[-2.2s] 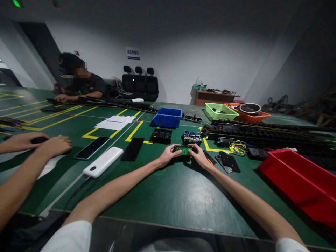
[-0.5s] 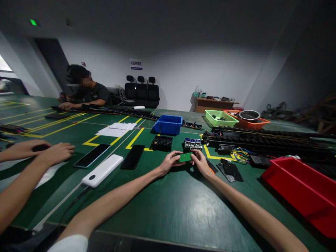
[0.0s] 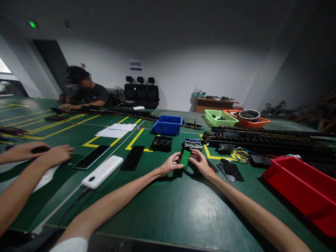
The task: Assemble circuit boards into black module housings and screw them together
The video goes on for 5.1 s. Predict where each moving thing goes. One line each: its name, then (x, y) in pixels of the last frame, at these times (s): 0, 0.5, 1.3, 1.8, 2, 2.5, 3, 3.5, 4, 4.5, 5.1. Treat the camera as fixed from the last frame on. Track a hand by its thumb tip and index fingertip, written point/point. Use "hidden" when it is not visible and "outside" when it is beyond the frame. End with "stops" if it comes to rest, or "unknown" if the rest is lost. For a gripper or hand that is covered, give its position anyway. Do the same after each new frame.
black module housing: (181, 156) (176, 156) (181, 159) (182, 161) (181, 161) (184, 163) stops
black module cover plate: (227, 167) (227, 167) (227, 167) (227, 167) (227, 167) (221, 160) (213, 164) (209, 163) (210, 159) (211, 162) (209, 163)
orange-handled screwdriver: (211, 169) (211, 169) (211, 169) (211, 169) (211, 169) (211, 169) (203, 172) (195, 176) stops
left hand: (184, 166)/(184, 154) (183, 165)/(177, 149) (184, 163)/(182, 154) (185, 166)/(182, 156) (184, 165)/(182, 156) (183, 162)/(183, 157) (183, 161)/(183, 157) (184, 160)/(183, 157) (185, 168)/(184, 155) (185, 168)/(184, 157) (186, 170)/(185, 159)
right hand: (191, 158)/(190, 151) (184, 171)/(183, 157) (188, 165)/(185, 156) (188, 167)/(183, 158) (187, 168)/(182, 159) (214, 160)/(213, 159) (210, 167)/(209, 162) (212, 164)/(211, 163) (211, 161)/(211, 160) (211, 161)/(214, 152) (211, 161)/(215, 154)

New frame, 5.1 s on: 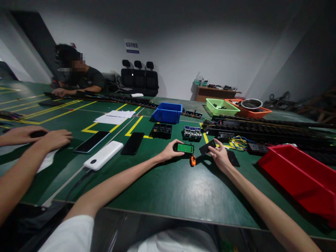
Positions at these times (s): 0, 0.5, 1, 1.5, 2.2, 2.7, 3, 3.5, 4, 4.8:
green circuit board: (184, 148) (184, 147) (173, 143) (178, 147) (182, 152) (181, 152) (178, 151) (177, 152) hidden hidden
black module housing: (184, 149) (184, 148) (175, 145) (178, 150) (181, 154) stops
black module cover plate: (207, 148) (205, 151) (205, 151) (208, 149) (202, 145) (191, 149) (190, 152) (186, 153) (184, 153) (183, 154)
left hand: (185, 154)/(184, 145) (181, 144)/(182, 143) (176, 143)/(175, 143) (179, 148)/(176, 145) (184, 156)/(179, 147) (185, 159)/(183, 149) (186, 159)/(183, 149) stops
right hand: (210, 147)/(214, 141) (209, 149)/(210, 141) (209, 149)/(211, 141) (210, 144)/(213, 138) (199, 147)/(201, 139) (191, 154)/(193, 146) (191, 156)/(191, 148) (189, 159)/(187, 153) stops

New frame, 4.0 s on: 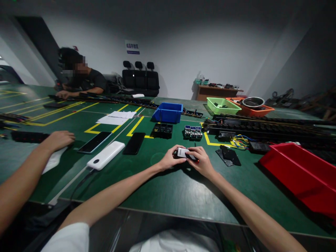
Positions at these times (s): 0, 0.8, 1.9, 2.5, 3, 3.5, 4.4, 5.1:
left hand: (187, 160)/(186, 149) (186, 160)/(185, 149) (186, 160)/(184, 150) (186, 160)/(184, 149) (186, 160)/(184, 149) (182, 152)/(184, 149) (182, 154)/(188, 155) (183, 154)/(182, 141)
right hand: (189, 159)/(186, 153) (189, 160)/(186, 154) (188, 159)/(186, 153) (189, 159)/(188, 153) (189, 159)/(188, 152) (189, 159)/(187, 153) (188, 165)/(184, 161) (181, 166)/(187, 149)

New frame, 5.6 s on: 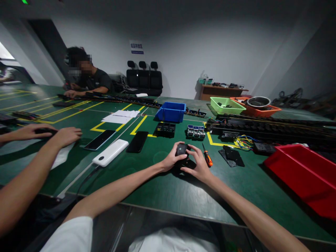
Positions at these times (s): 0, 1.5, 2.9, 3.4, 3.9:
black module housing: (182, 154) (182, 152) (177, 148) stops
orange-handled screwdriver: (208, 158) (208, 158) (205, 154) (202, 153) (202, 152)
left hand: (187, 155)/(185, 144) (188, 155)/(183, 144) (180, 152)/(183, 143) stops
right hand: (183, 169)/(186, 151) (183, 166)/(187, 148) (205, 156)/(205, 154) (201, 153)/(197, 153) (201, 154)/(197, 151)

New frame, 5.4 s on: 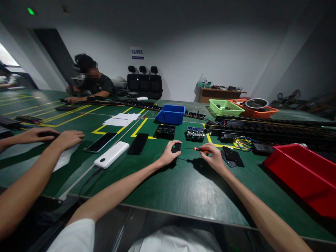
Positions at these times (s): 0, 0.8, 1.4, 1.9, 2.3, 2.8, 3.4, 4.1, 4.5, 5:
right hand: (202, 152)/(199, 149) (201, 154)/(199, 150) (201, 150)/(200, 157) (200, 154)/(200, 151) (201, 151)/(199, 152) (199, 155)/(202, 150) (201, 150)/(200, 152) (200, 153)/(201, 151) (201, 150)/(201, 154) (200, 153)/(202, 149)

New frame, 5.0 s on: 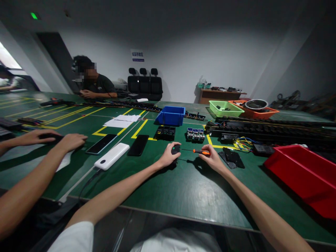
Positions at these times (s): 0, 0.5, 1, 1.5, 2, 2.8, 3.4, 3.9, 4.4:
right hand: (200, 154)/(202, 150) (200, 153)/(200, 153) (199, 153)/(198, 155) (199, 155)/(200, 154) (199, 153)/(199, 158) (199, 155)/(199, 152) (200, 151)/(201, 158) (200, 155)/(201, 153) (200, 151)/(202, 160)

